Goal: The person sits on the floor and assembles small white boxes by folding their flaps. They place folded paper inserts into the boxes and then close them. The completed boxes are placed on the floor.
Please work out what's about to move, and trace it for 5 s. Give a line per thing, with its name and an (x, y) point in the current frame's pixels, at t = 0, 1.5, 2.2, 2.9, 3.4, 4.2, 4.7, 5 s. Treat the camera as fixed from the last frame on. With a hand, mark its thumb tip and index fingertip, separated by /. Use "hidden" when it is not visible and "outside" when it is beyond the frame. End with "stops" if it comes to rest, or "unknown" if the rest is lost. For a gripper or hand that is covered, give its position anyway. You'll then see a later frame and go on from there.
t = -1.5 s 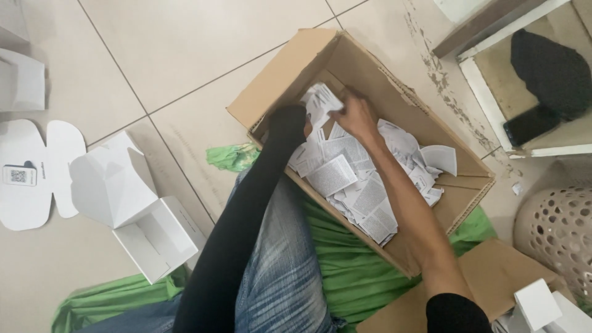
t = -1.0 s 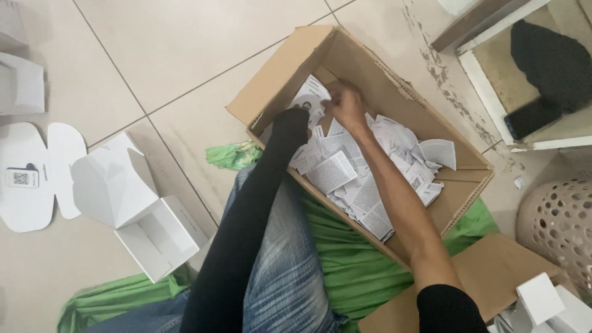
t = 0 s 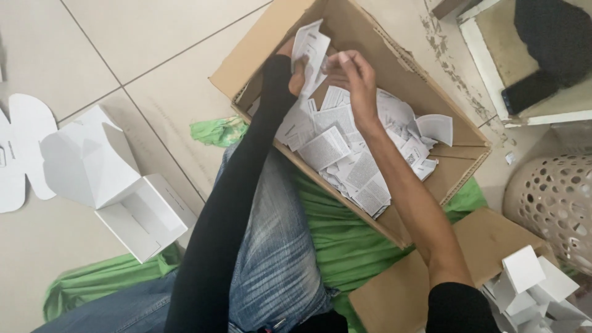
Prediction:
bunch of printed paper leaflets: (311, 54) (195, 196) (187, 198) (187, 198) (187, 198) hidden hidden hidden
folded white insert with slot: hidden outside outside (143, 277) (158, 265) (178, 203) (182, 206) (173, 189)
left hand: (311, 62)/(306, 40) (191, 210)/(180, 195) outside (86, 314)/(52, 286) (105, 301)/(111, 277) (137, 242)/(105, 229) (121, 265)/(96, 252) outside
right hand: (344, 56)/(332, 62) (182, 222)/(154, 202) outside (74, 282)/(57, 277) (132, 291)/(93, 285) (154, 216)/(137, 209) (127, 233)/(118, 234) outside

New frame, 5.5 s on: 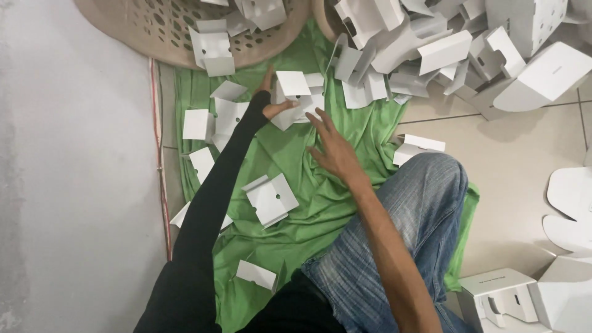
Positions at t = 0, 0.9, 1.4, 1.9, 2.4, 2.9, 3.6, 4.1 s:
white product box with hinged lid: (518, 301) (518, 301) (518, 301) (525, 317) outside outside (533, 316) (529, 315)
folded white insert with round hole: (296, 95) (498, 327) (524, 323) (498, 304) (531, 314) hidden hidden hidden
left hand: (296, 104)/(270, 64) (488, 313)/(547, 289) (540, 325)/(580, 316) (530, 306)/(544, 268) (575, 322)/outside (553, 328)/outside (496, 309)/(512, 278) (495, 308)/(508, 286)
right hand: (309, 151)/(309, 114) outside outside outside outside outside outside outside

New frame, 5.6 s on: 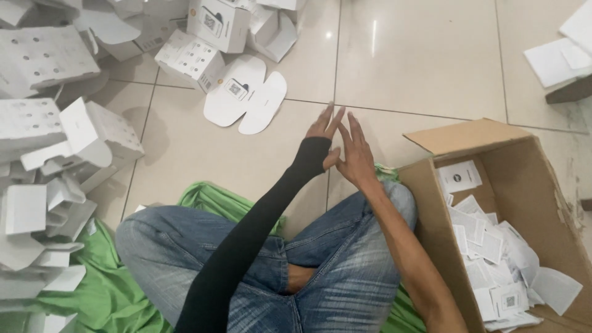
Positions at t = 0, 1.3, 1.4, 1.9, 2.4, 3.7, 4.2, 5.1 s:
white product box with hinged lid: hidden (172, 158) (227, 168) (276, 177) (303, 169) stops
bunch of printed paper leaflets: hidden hidden hidden hidden hidden (431, 171) (431, 172) (447, 188)
left hand: (337, 150)/(335, 105) (205, 179)/(165, 140) (242, 196)/(225, 153) (274, 189)/(281, 180) (331, 179)/(348, 147) (409, 178)/(428, 154) (412, 179)/(409, 175) (450, 181)/(438, 179)
right hand: (335, 156)/(340, 121) (227, 156)/(222, 153) (277, 163)/(270, 159) (307, 187)/(308, 165) (325, 199)/(325, 176) (445, 235)/(443, 225) (451, 213)/(457, 199) (454, 220)/(450, 202)

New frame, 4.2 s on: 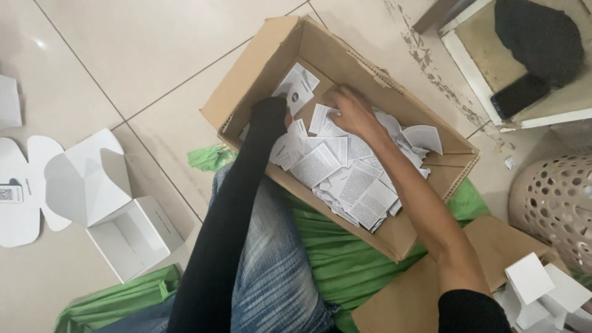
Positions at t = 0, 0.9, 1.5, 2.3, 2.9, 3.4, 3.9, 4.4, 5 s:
bunch of printed paper leaflets: (296, 91) (304, 100) (301, 70) (320, 71) (324, 57) (322, 55) (316, 70) (239, 170) (123, 249)
left hand: (287, 110)/(283, 108) (305, 91)/(301, 95) (296, 76)/(295, 74) (307, 69)/(311, 62) (308, 66)/(311, 59) (309, 65)/(312, 58) (306, 65)/(309, 61) (242, 168)/(238, 160) (147, 233)/(155, 227)
right hand: (331, 115)/(326, 99) (328, 125)/(311, 114) (307, 163)/(304, 150) (377, 185)/(381, 172) (378, 166)/(376, 148) (352, 148)/(345, 136) (360, 122)/(358, 115) (303, 160)/(301, 152) (174, 216)/(156, 213)

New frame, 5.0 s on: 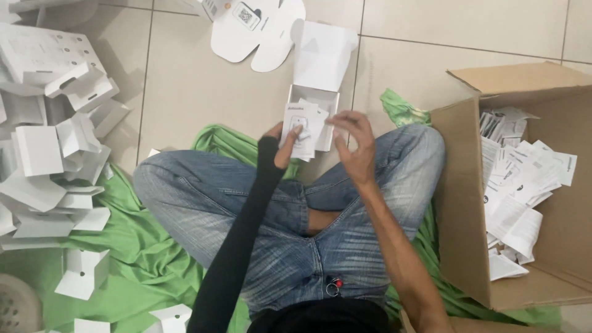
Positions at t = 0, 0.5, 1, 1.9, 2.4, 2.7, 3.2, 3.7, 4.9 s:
bunch of printed paper leaflets: (302, 128) (300, 124) (191, 192) (191, 192) hidden hidden hidden hidden hidden
folded white insert with slot: hidden hidden hidden (73, 200) (273, 147) (291, 124) (293, 136) (294, 120) (294, 120)
folded white insert with round hole: (81, 273) (81, 273) (81, 273) (81, 273) (81, 273) (81, 273) (81, 273) (81, 273) (173, 203)
left hand: (298, 128)/(299, 127) (311, 131)/(294, 110) (38, 212)/outside (70, 227)/(16, 207) (251, 142)/(249, 115) (276, 114)/(274, 99) (274, 122)/(272, 117) (47, 263)/outside (66, 252)/(58, 221)
right hand: (335, 135)/(331, 121) (313, 135)/(319, 107) (90, 168)/(55, 135) (76, 194)/(54, 174) (293, 147)/(284, 115) (309, 114)/(305, 95) (303, 122)/(302, 119) (92, 187)/(98, 188) (180, 239)/(144, 178)

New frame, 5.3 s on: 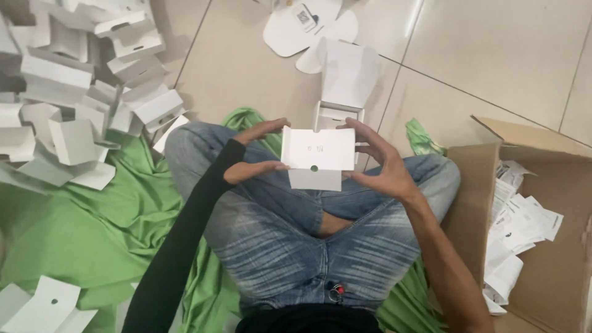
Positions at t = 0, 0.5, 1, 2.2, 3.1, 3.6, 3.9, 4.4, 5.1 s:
white product box with hinged lid: (342, 113) (342, 113) (342, 113) (356, 114) (344, 122) (341, 129) (340, 127) (373, 114) (401, 97)
folded white insert with round hole: (318, 155) (344, 127) (344, 127) (343, 131) hidden hidden hidden hidden hidden
left hand: (283, 169)/(284, 119) (323, 134)/(325, 96) (325, 135)/(326, 100) (338, 101)/(335, 75) (332, 114)/(318, 88) (323, 148)/(314, 125) (323, 147)/(315, 126) (361, 112)/(350, 85) (379, 134)/(385, 117)
right hand: (348, 178)/(350, 122) (367, 143)/(372, 100) (365, 143)/(368, 100) (372, 119)/(381, 87) (357, 128)/(375, 105) (357, 148)/(362, 132) (353, 149)/(363, 129) (384, 119)/(395, 104) (385, 145)/(389, 129)

